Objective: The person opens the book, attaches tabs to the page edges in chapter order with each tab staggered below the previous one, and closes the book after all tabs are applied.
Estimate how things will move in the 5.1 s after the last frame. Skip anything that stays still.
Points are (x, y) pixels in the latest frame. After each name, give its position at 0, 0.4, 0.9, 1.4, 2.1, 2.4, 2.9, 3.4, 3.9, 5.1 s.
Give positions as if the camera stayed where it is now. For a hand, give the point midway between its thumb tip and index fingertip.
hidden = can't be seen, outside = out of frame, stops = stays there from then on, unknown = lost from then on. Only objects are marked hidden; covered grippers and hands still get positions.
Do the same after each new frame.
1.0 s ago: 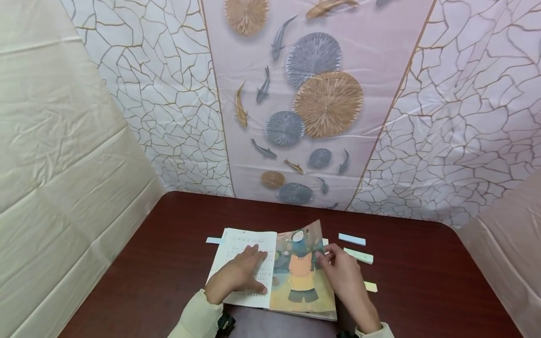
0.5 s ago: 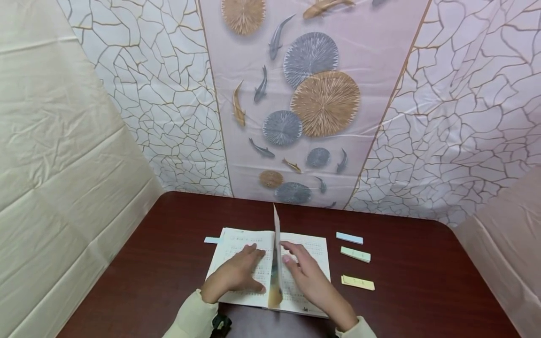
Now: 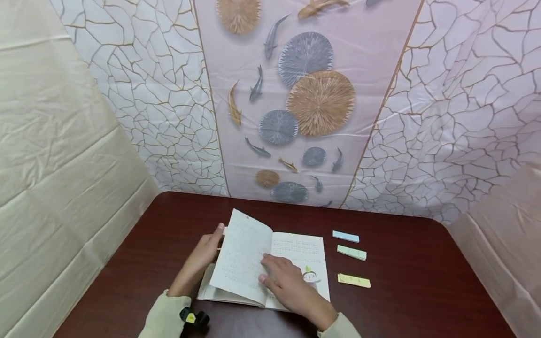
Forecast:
left hand: (237, 234) (226, 250) (225, 251) (262, 265) (267, 268) (267, 268) unknown
right hand: (265, 267) (265, 272) (266, 275) (273, 273) (274, 272) (298, 255) (318, 257) (316, 259) (325, 241) (273, 257)

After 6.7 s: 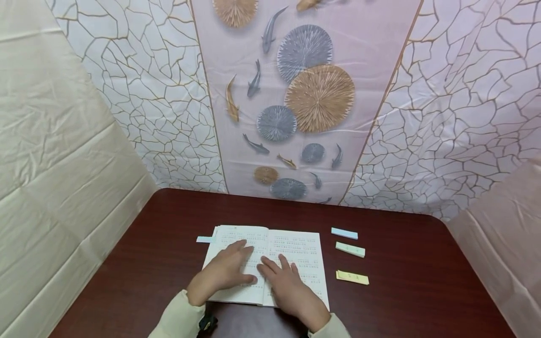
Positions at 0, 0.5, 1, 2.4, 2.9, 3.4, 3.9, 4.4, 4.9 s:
right hand: (270, 273) (272, 271) (314, 256) (317, 258) (313, 261) (316, 260) (316, 263) (319, 240) (271, 248)

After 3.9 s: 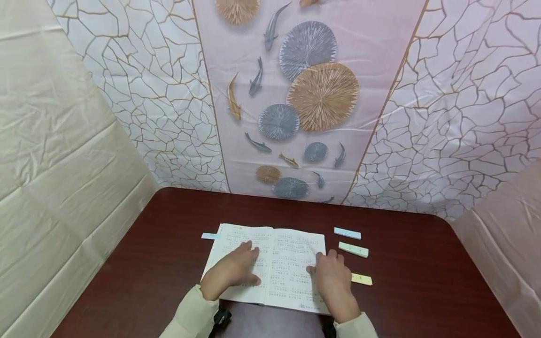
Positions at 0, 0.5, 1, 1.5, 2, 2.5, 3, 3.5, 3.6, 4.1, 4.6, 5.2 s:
left hand: (264, 264) (265, 264) (265, 230) (233, 239) (227, 239) (262, 259) (267, 263) stops
right hand: (318, 263) (322, 240) (273, 248) (266, 263) (266, 272) (272, 272) (276, 269) (318, 253) (318, 255) (318, 257) (325, 246) (304, 238)

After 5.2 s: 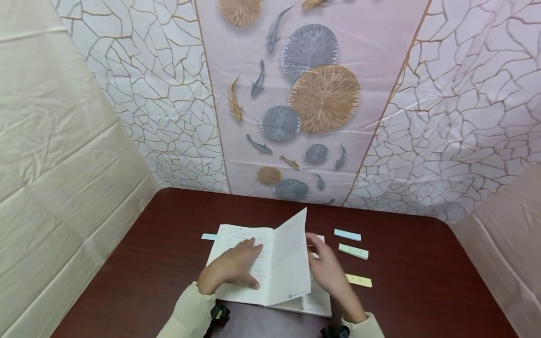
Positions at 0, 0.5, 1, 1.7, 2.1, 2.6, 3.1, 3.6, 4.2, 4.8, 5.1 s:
green sticky tab pad: (353, 251) (353, 251) (353, 251) (353, 251) (353, 251) (353, 251) (353, 251) (348, 250) (334, 244) (286, 264) (273, 274)
left hand: (266, 263) (251, 229) (226, 243) (241, 246) (266, 268) stops
right hand: (304, 240) (269, 268) (271, 271) (270, 277) (272, 276) (282, 269) (348, 249) (353, 250) (343, 247) (299, 263) (285, 274)

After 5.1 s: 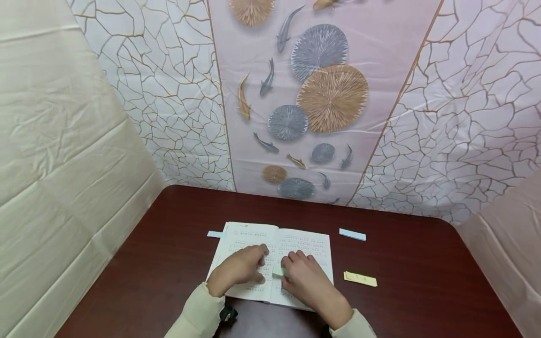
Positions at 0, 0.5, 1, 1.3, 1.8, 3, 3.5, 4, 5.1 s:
single green sticky tab: hidden hidden hidden (286, 273) (285, 272) (340, 261) (340, 261) (340, 262) (333, 263)
left hand: (271, 269) (281, 270) (280, 270) (279, 269) (280, 272) stops
right hand: (291, 272) (289, 275) (292, 276) (288, 274) (288, 275) (339, 263) stops

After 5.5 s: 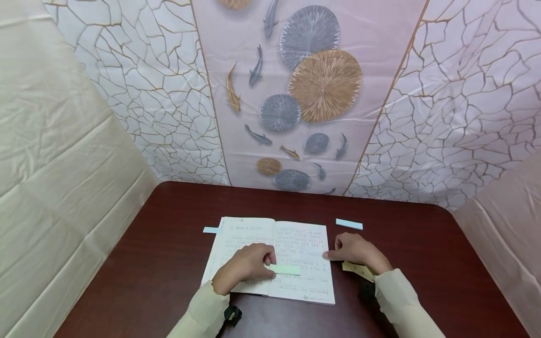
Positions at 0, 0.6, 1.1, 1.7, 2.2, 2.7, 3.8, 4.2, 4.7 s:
green sticky tab pad: (285, 269) (285, 269) (285, 269) (284, 270) (281, 271) (291, 271) (349, 242) (350, 244) (354, 244)
right hand: (335, 254) (335, 254) (329, 252) (295, 270) (295, 273) (303, 270) (355, 242) (357, 245) (332, 250)

